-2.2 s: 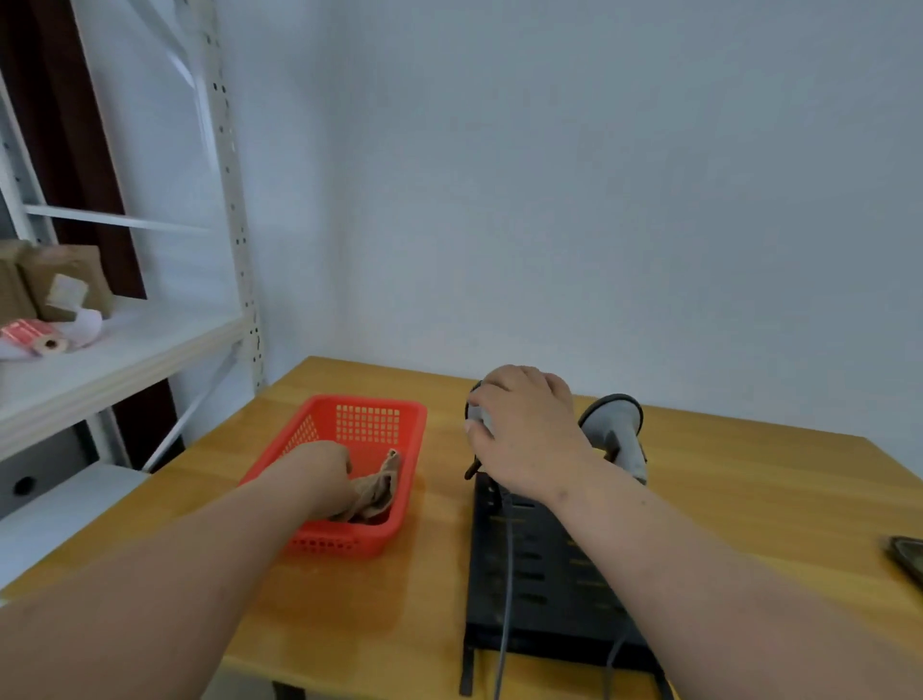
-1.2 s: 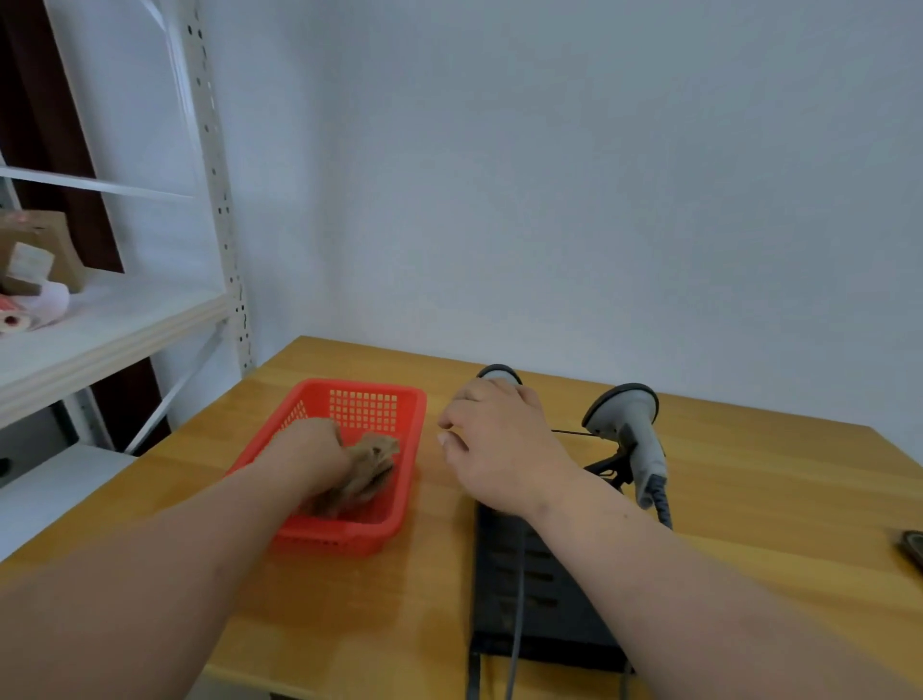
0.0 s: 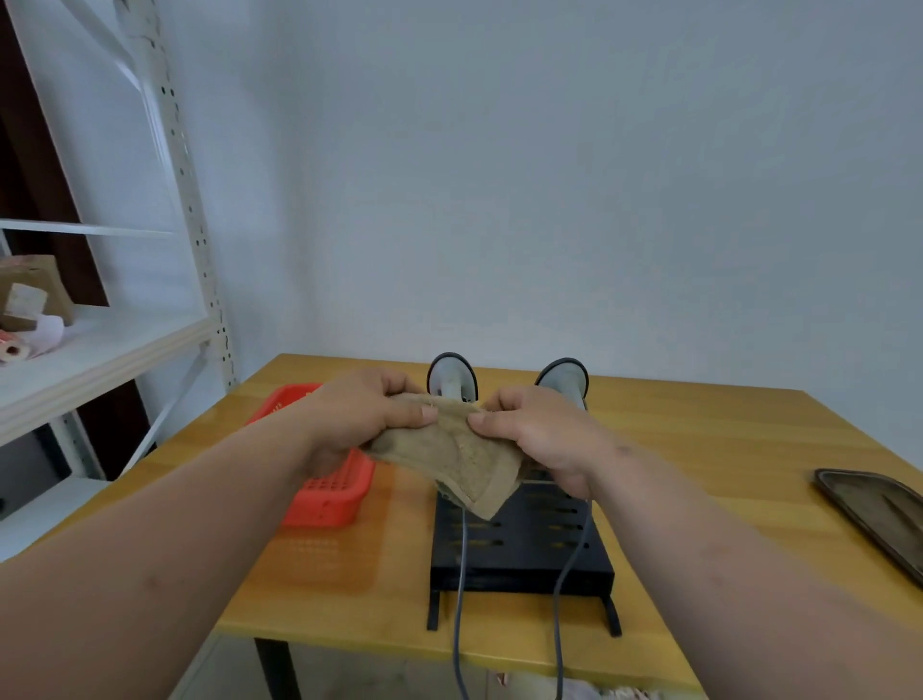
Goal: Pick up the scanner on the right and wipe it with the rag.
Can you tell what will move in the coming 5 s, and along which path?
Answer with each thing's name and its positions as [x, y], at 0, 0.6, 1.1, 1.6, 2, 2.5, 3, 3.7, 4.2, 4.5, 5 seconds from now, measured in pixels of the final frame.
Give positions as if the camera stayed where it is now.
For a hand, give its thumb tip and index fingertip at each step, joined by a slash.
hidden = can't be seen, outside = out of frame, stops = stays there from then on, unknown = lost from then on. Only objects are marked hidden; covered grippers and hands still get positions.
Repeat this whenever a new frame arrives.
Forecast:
tan cloth rag: [454, 450] [465, 451] [495, 479] [484, 482] [514, 454] [627, 448] [636, 485] [615, 486] stops
left hand: [438, 416]/[435, 412] [439, 406]/[430, 408] [455, 427]/[448, 412] [459, 450]/[478, 456] [433, 419]/[434, 433] [488, 409]/[489, 427] [537, 415]/[538, 423] [521, 427]/[549, 447] [527, 430]/[561, 437] [530, 433]/[556, 438] [538, 430]/[566, 431]
right hand: [463, 415]/[470, 427] [506, 418]/[508, 433] [471, 433]/[477, 442] [469, 438]/[467, 436] [495, 407]/[502, 404] [621, 396]/[615, 377] [596, 400]/[598, 430] [558, 404]/[571, 444] [564, 404]/[566, 450] stops

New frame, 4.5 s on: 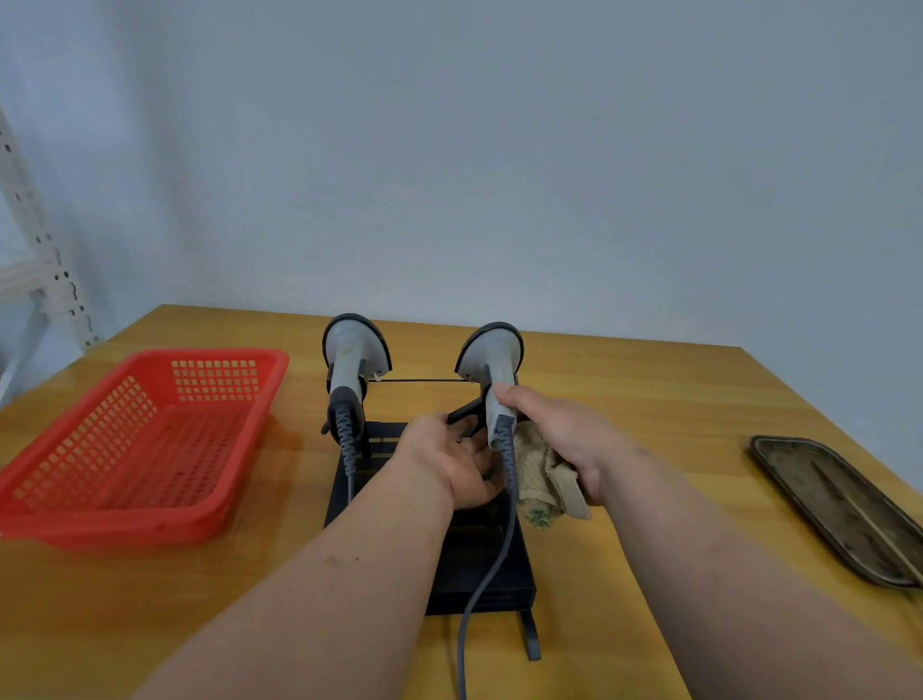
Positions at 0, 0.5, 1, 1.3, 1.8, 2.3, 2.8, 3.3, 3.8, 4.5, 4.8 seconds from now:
tan cloth rag: [545, 479] [544, 478] [534, 479] [525, 479] [528, 480] [538, 476] [521, 531] [482, 578] [444, 510] [433, 557] [475, 651]
gray corded barcode scanner: [495, 368] [497, 367] [489, 366] [487, 368] [489, 366] [503, 336] [475, 358] [362, 403] [344, 405] [284, 414] [298, 409]
left hand: [451, 412]/[483, 414] [460, 408]/[494, 408] [456, 411]/[501, 425] [449, 414]/[487, 422] [453, 415]/[481, 421] [435, 405]/[457, 420] [448, 360]/[492, 389] [410, 419]/[434, 414] [383, 423]/[425, 414] [365, 424]/[400, 415] [365, 421]/[404, 413]
right hand: [492, 387]/[490, 434] [491, 388]/[486, 436] [480, 391]/[478, 436] [478, 390]/[474, 436] [491, 386]/[476, 436] [489, 371]/[482, 421] [456, 403]/[480, 457] [411, 433]/[431, 497] [409, 490]/[425, 472] [443, 505]/[418, 488] [461, 507]/[430, 495]

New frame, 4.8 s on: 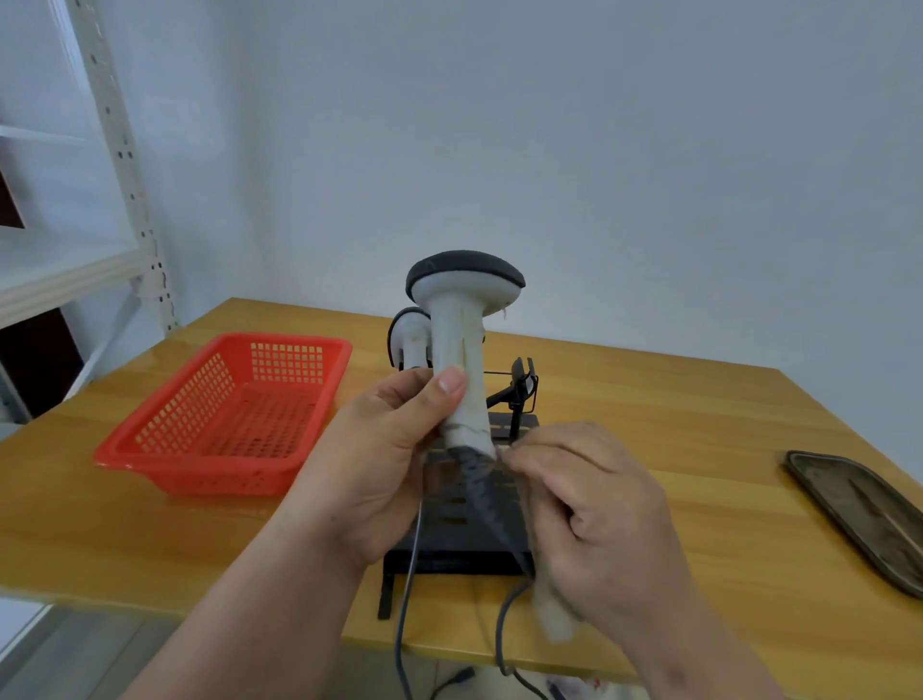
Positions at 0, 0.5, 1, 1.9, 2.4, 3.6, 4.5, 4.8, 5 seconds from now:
tan cloth rag: [542, 577] [550, 605] [533, 545] [498, 598] [490, 566] [480, 566] [520, 489] [518, 480] [506, 513]
gray corded barcode scanner: [461, 333] [461, 324] [470, 346] [489, 361] [477, 355] [493, 365] [504, 376] [499, 375] [507, 365]
left hand: [465, 375]/[485, 379] [452, 377]/[492, 382] [473, 387]/[493, 398] [449, 397]/[482, 411] [446, 396]/[484, 413] [425, 391]/[485, 403] [450, 400]/[503, 424] [442, 398]/[503, 415] [437, 388]/[500, 416]
right hand: [530, 461]/[505, 449] [533, 454]/[509, 437] [519, 447]/[498, 435] [494, 452]/[462, 443] [500, 452]/[474, 440] [487, 435]/[465, 428] [529, 398]/[509, 383] [536, 389]/[520, 373] [524, 411]/[510, 396]

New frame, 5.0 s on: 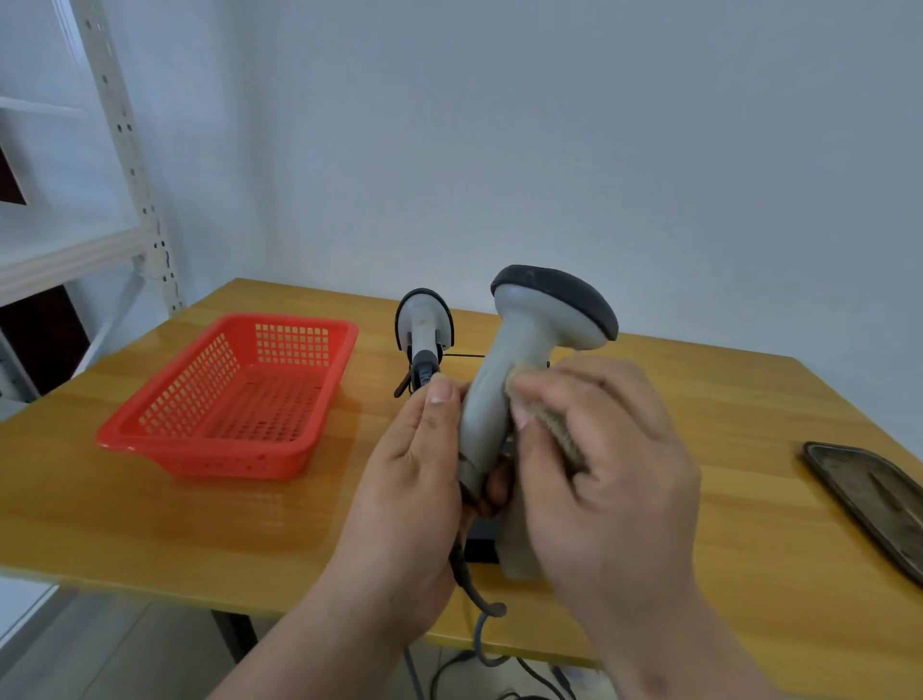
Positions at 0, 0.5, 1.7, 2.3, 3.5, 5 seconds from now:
tan cloth rag: [522, 505] [550, 463] [540, 476] [538, 493] [575, 516] [594, 521]
gray corded barcode scanner: [525, 349] [526, 362] [516, 369] [518, 361] [530, 381] [558, 376]
left hand: [450, 373]/[516, 403] [472, 391]/[522, 422] [463, 385]/[527, 421] [463, 401]/[520, 417] [533, 508]/[517, 406] [549, 497]/[513, 366]
right hand: [542, 398]/[528, 382] [569, 363]/[549, 347] [561, 380]/[541, 370] [549, 399]/[528, 386] [559, 436]/[554, 415] [573, 439]/[563, 424]

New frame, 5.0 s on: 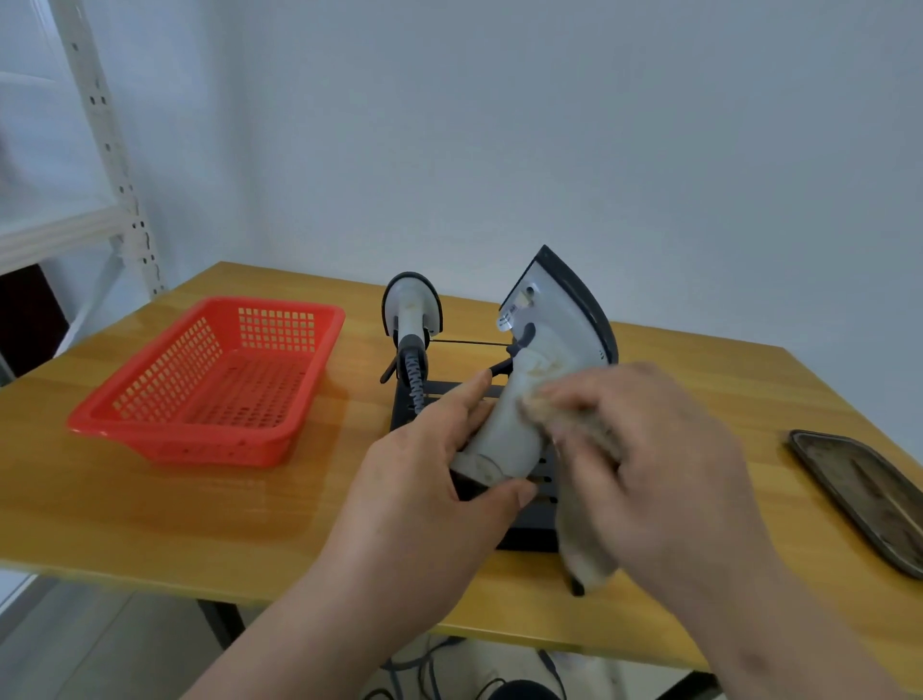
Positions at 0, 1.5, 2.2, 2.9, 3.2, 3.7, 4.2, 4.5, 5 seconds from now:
tan cloth rag: [580, 505] [504, 423] [489, 511] [610, 525] [586, 525] [512, 507] [508, 471] [576, 470] [602, 455]
gray corded barcode scanner: [545, 358] [553, 360] [550, 367] [520, 359] [548, 359] [544, 354] [517, 352] [546, 337] [561, 344]
left hand: [534, 481]/[499, 347] [518, 485]/[498, 344] [510, 496]/[506, 342] [515, 488]/[456, 337] [515, 437]/[497, 356] [491, 402]/[499, 345] [454, 385]/[471, 349] [510, 445]/[459, 309] [524, 489]/[445, 293]
right hand: [560, 423]/[549, 407] [544, 421]/[515, 428] [501, 491]/[469, 493] [578, 468]/[578, 453] [568, 460]/[589, 441] [514, 463]/[508, 467] [527, 461]/[502, 463] [582, 387]/[620, 371] [601, 404]/[579, 386]

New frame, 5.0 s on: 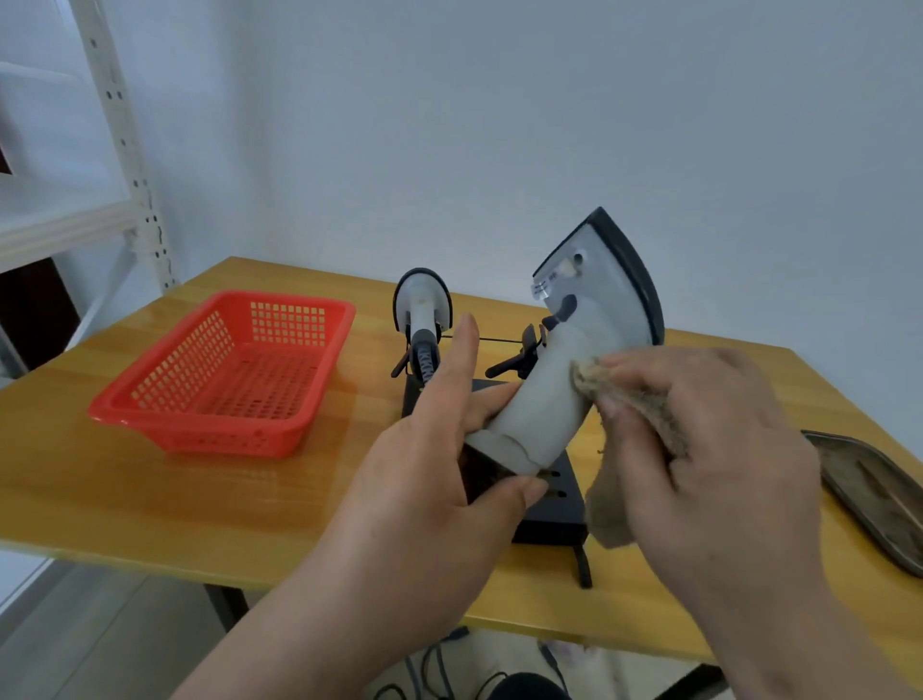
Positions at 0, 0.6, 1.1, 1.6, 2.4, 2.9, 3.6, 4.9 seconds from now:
tan cloth rag: [616, 447] [626, 429] [581, 501] [569, 519] [594, 454] [579, 450] [523, 470] [549, 547]
gray corded barcode scanner: [578, 339] [589, 348] [583, 344] [593, 318] [552, 347] [554, 346] [570, 360] [562, 343]
left hand: [539, 480]/[466, 287] [549, 488]/[512, 314] [535, 493]/[515, 327] [567, 476]/[537, 288] [531, 439]/[572, 471] [519, 453]/[559, 457] [535, 465]/[564, 458] [494, 439]/[540, 442]
right hand: [615, 398]/[594, 381] [642, 370]/[619, 356] [598, 391]/[559, 384] [566, 385]/[578, 366] [553, 396]/[596, 353] [548, 436]/[542, 392] [553, 438]/[517, 431] [553, 476]/[518, 448]

